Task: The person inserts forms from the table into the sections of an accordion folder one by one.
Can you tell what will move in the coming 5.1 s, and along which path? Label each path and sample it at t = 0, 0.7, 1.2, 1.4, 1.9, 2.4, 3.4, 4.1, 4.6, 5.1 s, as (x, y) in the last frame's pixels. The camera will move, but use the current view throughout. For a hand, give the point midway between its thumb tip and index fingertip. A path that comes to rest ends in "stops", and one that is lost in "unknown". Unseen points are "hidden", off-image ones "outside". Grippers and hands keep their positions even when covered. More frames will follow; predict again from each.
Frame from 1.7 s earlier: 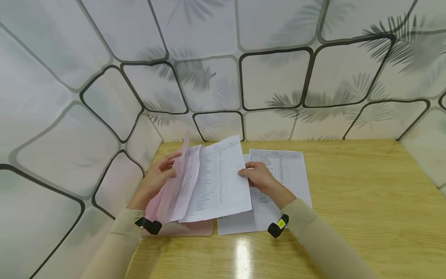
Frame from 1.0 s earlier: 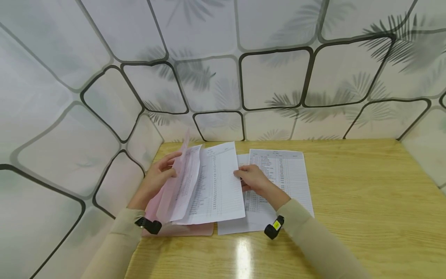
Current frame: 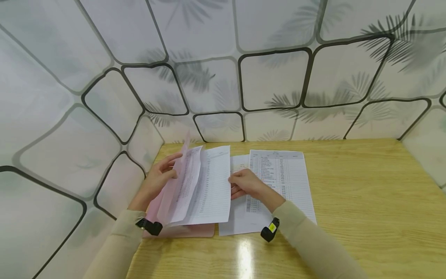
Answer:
white printed form: (207, 188) (205, 188) (203, 188) (203, 188) (202, 188) (200, 188) (197, 190) (195, 190) (196, 190) hidden
right hand: (227, 181) (221, 182) (217, 184) (215, 184) (211, 184) (208, 185) (201, 185) (198, 185) (199, 184) (213, 182)

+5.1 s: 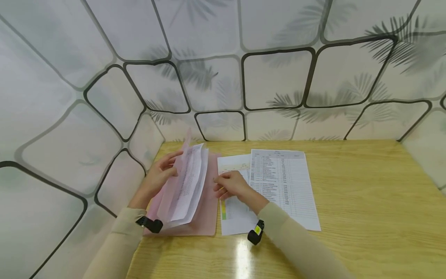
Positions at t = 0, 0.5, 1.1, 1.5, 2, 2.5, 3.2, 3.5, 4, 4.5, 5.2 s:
white form with gray table: (282, 187) (282, 187) (282, 187) (282, 187) (282, 187) (282, 187) (281, 187) (282, 186) (276, 187) (267, 184) (252, 185)
right hand: (214, 181) (242, 171) (269, 167) (282, 166) (294, 168) (300, 171) (302, 176) (302, 172) (300, 170) (291, 166) (273, 165)

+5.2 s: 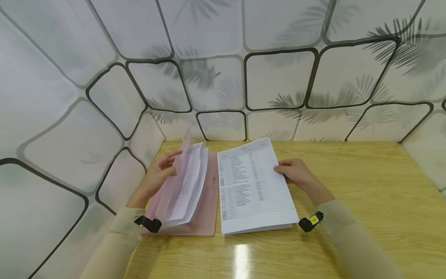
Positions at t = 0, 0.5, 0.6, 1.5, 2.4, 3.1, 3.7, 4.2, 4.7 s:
white form with gray table: (253, 185) (243, 187) (242, 187) (229, 183) (225, 186) (222, 186) (220, 187) (218, 187) (217, 187)
right hand: (274, 165) (264, 166) (262, 166) (253, 166) (248, 169) (244, 168) (243, 172) (238, 173) (235, 173)

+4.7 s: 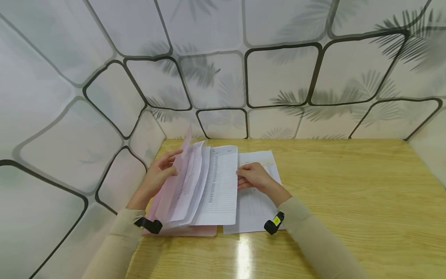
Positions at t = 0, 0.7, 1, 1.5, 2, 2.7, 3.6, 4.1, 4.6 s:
white form with gray table: (217, 186) (214, 186) (213, 186) (211, 187) (210, 188) (208, 188) (205, 188) (205, 188) hidden
right hand: (236, 172) (229, 172) (226, 173) (222, 175) (220, 175) (214, 176) (209, 177) (211, 177) (226, 173)

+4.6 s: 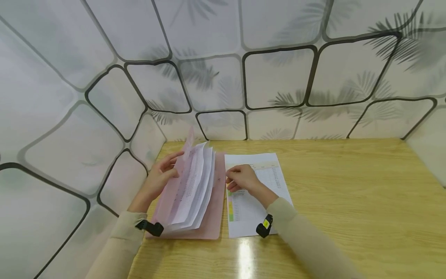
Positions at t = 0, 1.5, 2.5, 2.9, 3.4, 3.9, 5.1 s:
form with yellow and green highlights: (259, 192) (259, 192) (261, 194) (259, 192) (258, 187) (248, 189) (232, 188)
right hand: (226, 174) (277, 175) (281, 174) (281, 170) (280, 167) (269, 168) (256, 170)

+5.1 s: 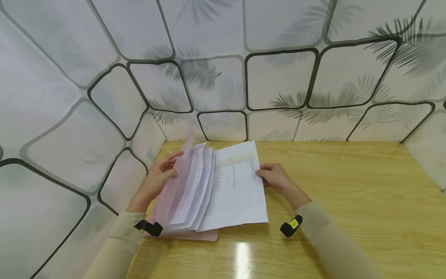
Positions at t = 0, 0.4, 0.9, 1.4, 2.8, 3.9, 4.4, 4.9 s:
form with yellow and green highlights: (233, 188) (229, 186) (226, 187) (223, 193) (216, 193) (212, 194) stops
right hand: (256, 171) (252, 171) (250, 171) (241, 177) (227, 183) (217, 185) stops

